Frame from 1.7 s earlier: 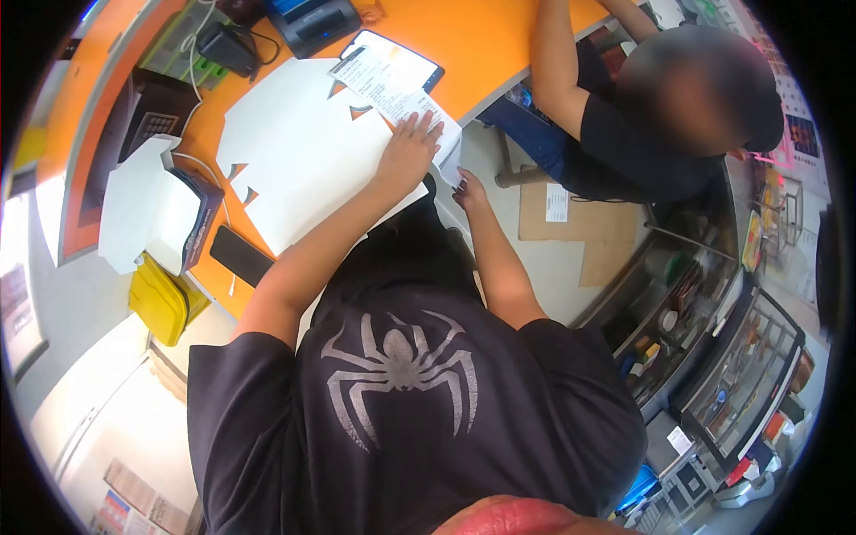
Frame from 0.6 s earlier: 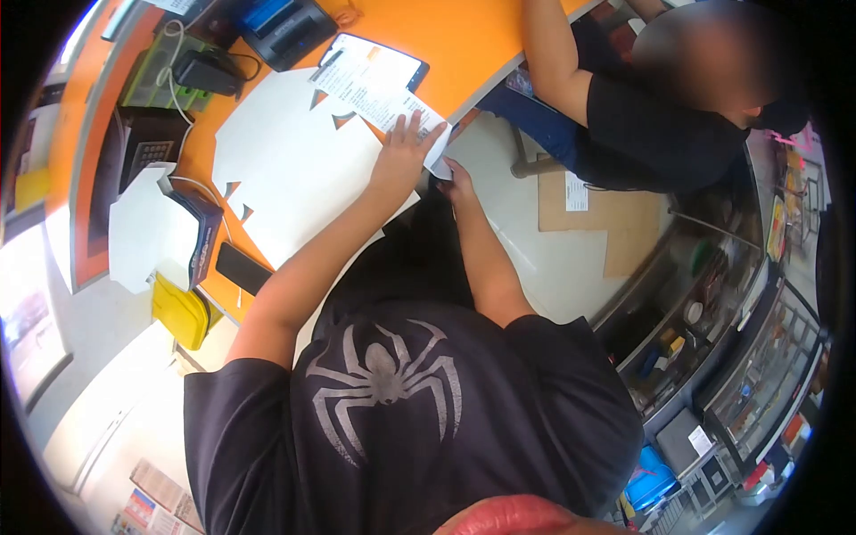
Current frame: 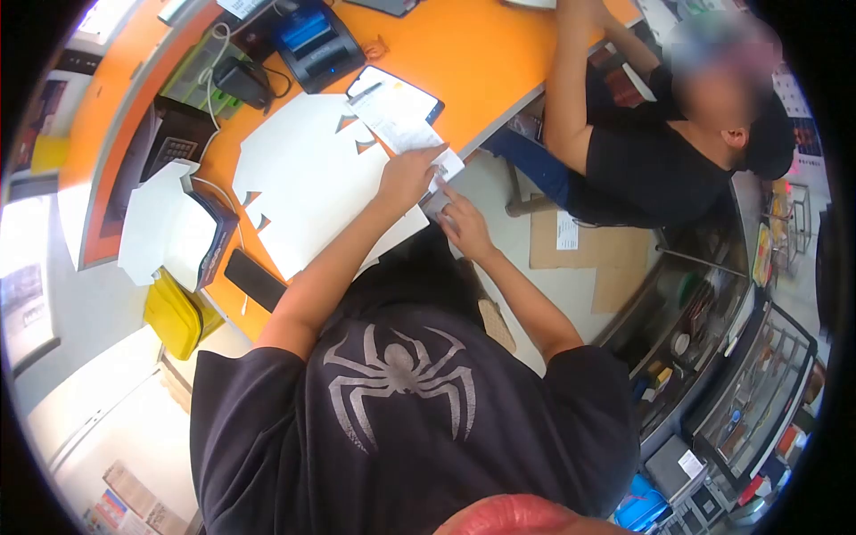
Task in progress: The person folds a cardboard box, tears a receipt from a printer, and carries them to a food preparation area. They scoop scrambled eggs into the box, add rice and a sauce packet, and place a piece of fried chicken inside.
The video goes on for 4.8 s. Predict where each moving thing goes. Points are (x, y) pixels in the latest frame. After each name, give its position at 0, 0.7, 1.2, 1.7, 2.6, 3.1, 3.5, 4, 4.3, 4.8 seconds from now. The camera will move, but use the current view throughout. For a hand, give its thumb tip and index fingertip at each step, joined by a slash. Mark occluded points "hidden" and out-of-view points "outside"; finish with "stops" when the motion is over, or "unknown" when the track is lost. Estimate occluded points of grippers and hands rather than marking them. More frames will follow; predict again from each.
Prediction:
long printed receipt with QR code: (407, 128) (422, 140) outside outside outside outside outside outside hidden hidden
short printed order slip: (435, 202) (436, 205) (422, 66) (414, 39) (389, 49) (463, 100) (530, 305) (625, 356) (723, 296) (728, 311)
left hand: (433, 173)/(441, 151) (374, 114)/(373, 100) outside outside outside outside (568, 87)/(571, 79) (649, 358)/(639, 356) (730, 310)/(730, 309) (729, 315)/(726, 314)
right hand: (444, 217)/(450, 216) (445, 213)/(446, 206) (439, 57)/(447, 61) (424, 19)/(436, 27) (400, 23)/(412, 29) (518, 108)/(501, 103) (551, 320)/(545, 306) (613, 382)/(616, 370) (693, 336)/(692, 321) (740, 330)/(745, 329)

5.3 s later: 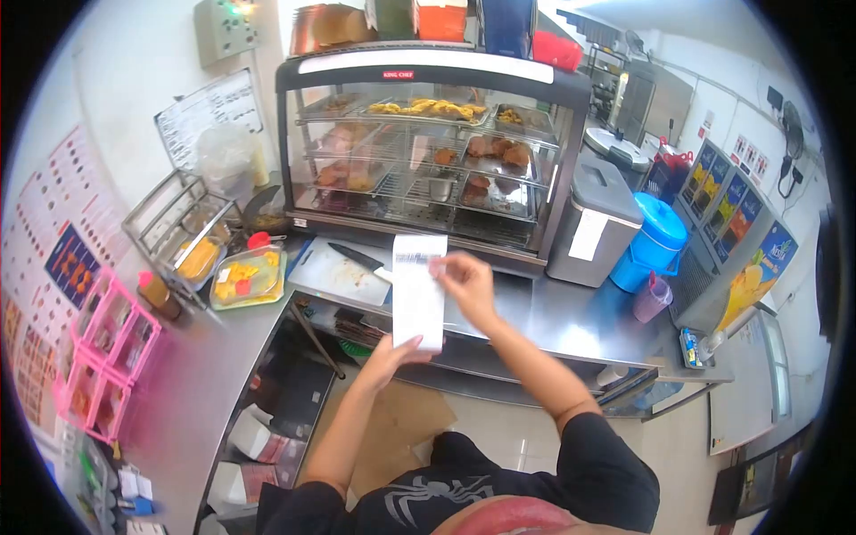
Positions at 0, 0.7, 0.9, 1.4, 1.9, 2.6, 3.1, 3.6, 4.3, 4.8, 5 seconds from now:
short printed order slip: (419, 293) (433, 61) (431, 66) (424, 69) (426, 67) (439, 56) stops
red and white cardboard takeout box: (556, 48) (556, 48) (556, 48) (556, 48) (556, 48) (553, 37) (569, 44) (581, 40) (579, 34) (575, 16) (582, 49)
left hand: (419, 337)/(427, 330) (427, 79)/(433, 83) (425, 87)/(436, 88) (421, 91)/(431, 88) (410, 106)/(427, 102) (508, 14)/(513, 8) (544, 16)/(543, 15) (555, 12)/(554, 8) (554, 13)/(553, 8) (574, 22)/outside (563, 37)/(541, 24)
right hand: (435, 274)/(433, 264) (451, 48)/(453, 45) (445, 51)/(445, 48) (431, 47)/(436, 47) (426, 51)/(436, 45) outside/(545, 1) (554, 2)/(559, 3) outside outside outside (523, 2)/outside

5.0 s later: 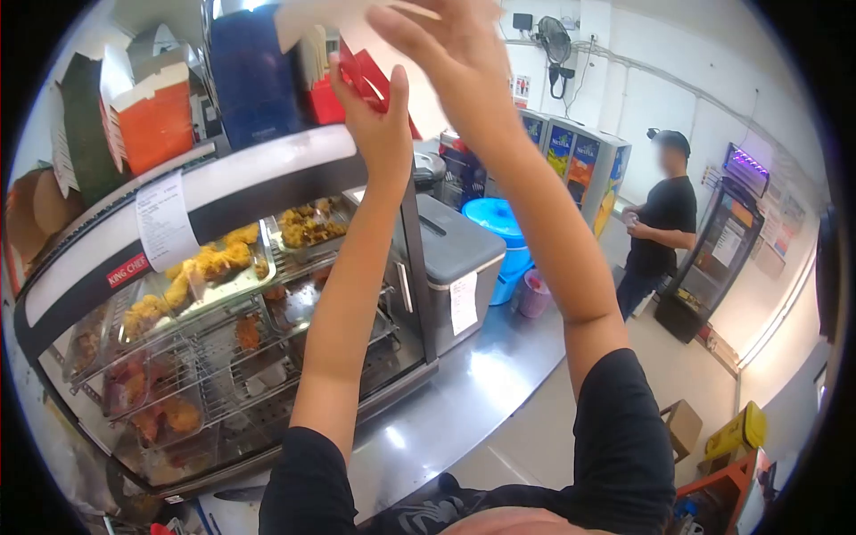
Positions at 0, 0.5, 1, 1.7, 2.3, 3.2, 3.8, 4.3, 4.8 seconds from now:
red and white cardboard takeout box: (391, 78) (521, 196) (571, 294) (557, 324) (547, 352) (491, 387) (470, 396) (472, 387) (473, 388)
round blue lid: (495, 218) (495, 218) (495, 218) (495, 218) (495, 218) (495, 218) (524, 212) (508, 182) (456, 217)
left hand: (402, 71)/(341, 55) (519, 236)/(462, 203) (581, 318)/(570, 287) (563, 332)/(541, 319) (554, 352)/(535, 341) (463, 382)/(465, 379) (446, 395)/(441, 395) (461, 392)/(447, 395) (460, 392)/(446, 395)
right hand: outside (490, 246)/(508, 231) (601, 304)/(600, 298) (598, 328)/(598, 327) (600, 318)/(596, 323) (538, 359)/(526, 357) (522, 216)/(524, 206) (500, 171)/(500, 158) (463, 196)/(444, 181)

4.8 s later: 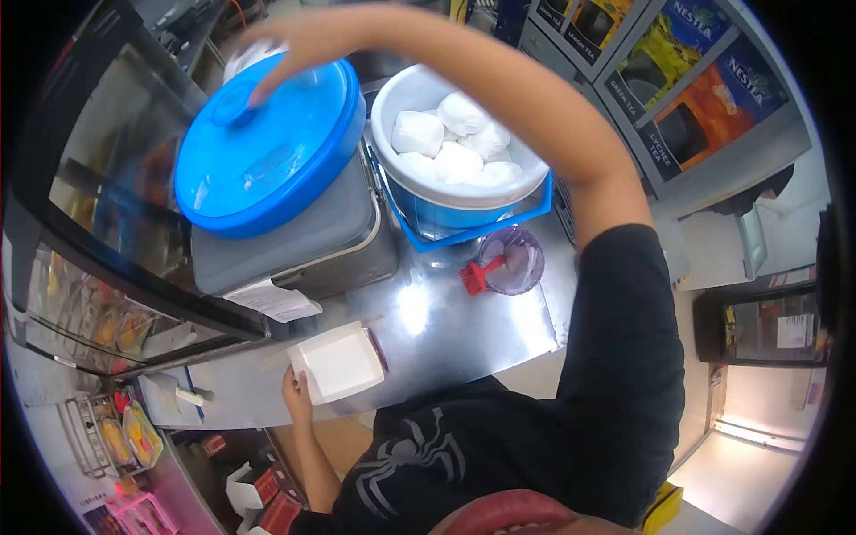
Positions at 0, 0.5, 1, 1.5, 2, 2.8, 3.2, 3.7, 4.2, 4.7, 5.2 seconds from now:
red and white cardboard takeout box: (338, 361) (337, 353) (338, 354) (332, 368) (307, 377) (284, 406) (241, 489) (198, 519) (174, 509) (171, 501) (172, 502)
round blue lid: (267, 140) (260, 169) (260, 169) (260, 169) (328, 141) (460, 119) (405, 206) (405, 206) (405, 206) hidden hidden
white wrapped rice ball: (459, 162) (457, 111) (349, 398) (344, 371) (325, 378) (306, 402) (253, 475) (208, 506) (183, 497) (181, 491) (169, 500)
left hand: (302, 373)/(293, 364) (298, 370)/(289, 357) (303, 376)/(311, 363) (294, 391)/(308, 378) (274, 402)/(289, 387) (275, 443)/(280, 424) (248, 516)/(249, 500) outside/(212, 527) (186, 525)/(187, 518) (179, 518)/(184, 517) (155, 484)/(162, 482)
right hand: (256, 102)/(248, 55) (455, 117)/(451, 81) (362, 422)/(325, 396) (205, 374)/(198, 358) (320, 93)/(309, 61) (449, 87)/(465, 61) (243, 395)/(247, 360) (119, 443)/(116, 438) (139, 443)/(140, 440) (147, 437)/(144, 434) (142, 438)/(136, 439)

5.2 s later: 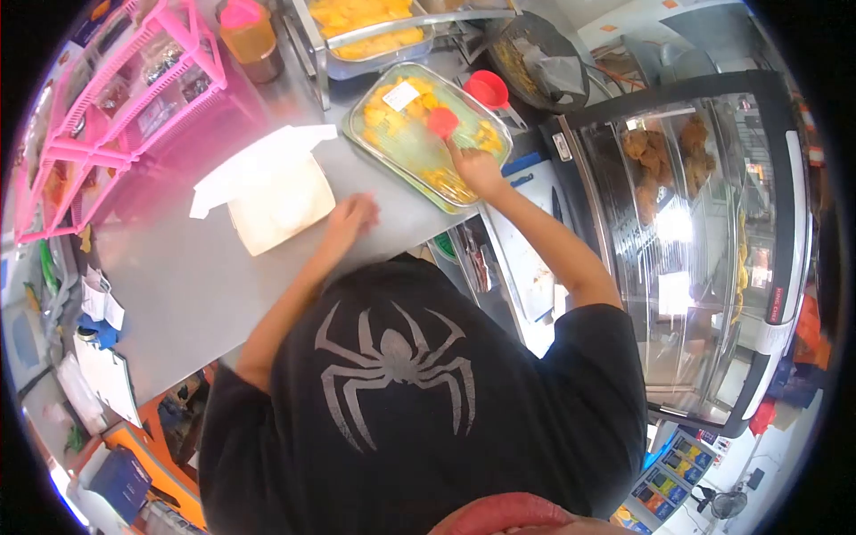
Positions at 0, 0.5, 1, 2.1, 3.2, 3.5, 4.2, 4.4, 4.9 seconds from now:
small red measuring scoop: (443, 123) (433, 98) (410, 109) (382, 141) (418, 126) (388, 121) (439, 188) (438, 188) (450, 193)
left hand: (366, 195)/(373, 212) (410, 166)/(406, 184) (411, 167)/(405, 187) (403, 165)/(394, 184) (401, 163)/(390, 178) (402, 170)/(389, 178) (406, 173)/(394, 177) (452, 207)/(404, 171) (468, 212)/(422, 169)
right hand: (461, 162)/(452, 141) (443, 140)/(444, 113) (434, 144)/(422, 121) (430, 156)/(403, 146) (439, 146)/(430, 150) (424, 146)/(408, 134) (483, 182)/(466, 182) (479, 182)/(469, 181) (476, 182)/(475, 190)

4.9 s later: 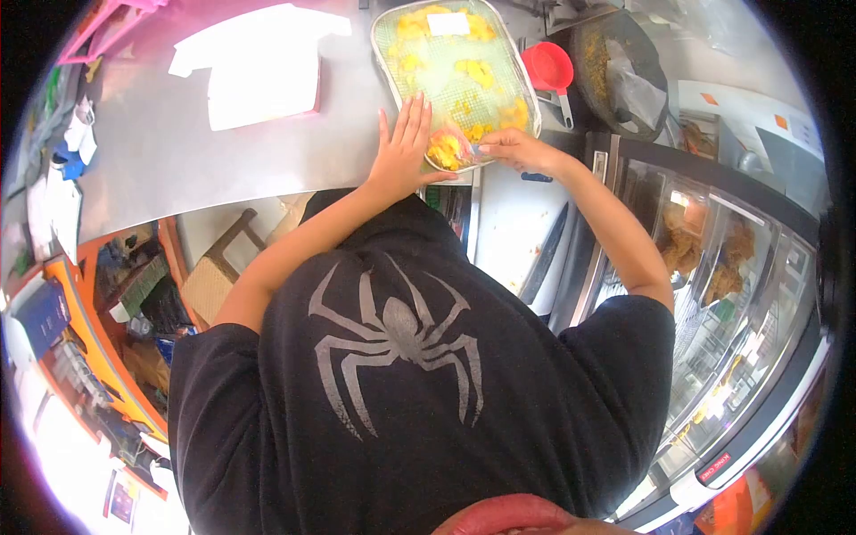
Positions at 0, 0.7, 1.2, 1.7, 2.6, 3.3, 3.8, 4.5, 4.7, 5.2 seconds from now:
white wrapped rice ball: (275, 82) (275, 82) (275, 82) (275, 82) (275, 82) (275, 82) (275, 82) (273, 73) (272, 73) (258, 79)
small red measuring scoop: (449, 148) (449, 148) (442, 155) (457, 124) (413, 92) (221, 89) (221, 90) (218, 86) (206, 94) (357, 61)
left hand: (455, 177)/(424, 105) (446, 160)/(445, 89) (437, 169)/(454, 93) (440, 170)/(445, 99) (267, 136)/(269, 138) (172, 137)/(173, 130) (225, 146)/(194, 90) (224, 129)/(206, 68) (226, 128)/(207, 68) (227, 119)/(211, 63)
right hand: (481, 150)/(477, 158) (481, 150)/(486, 162) (477, 153)/(475, 165) (491, 140)/(473, 146) (454, 120)/(429, 123) (246, 115)/(233, 101) (245, 117)/(229, 105) (241, 110)/(228, 96) (226, 118)/(216, 105) (381, 94)/(375, 97)

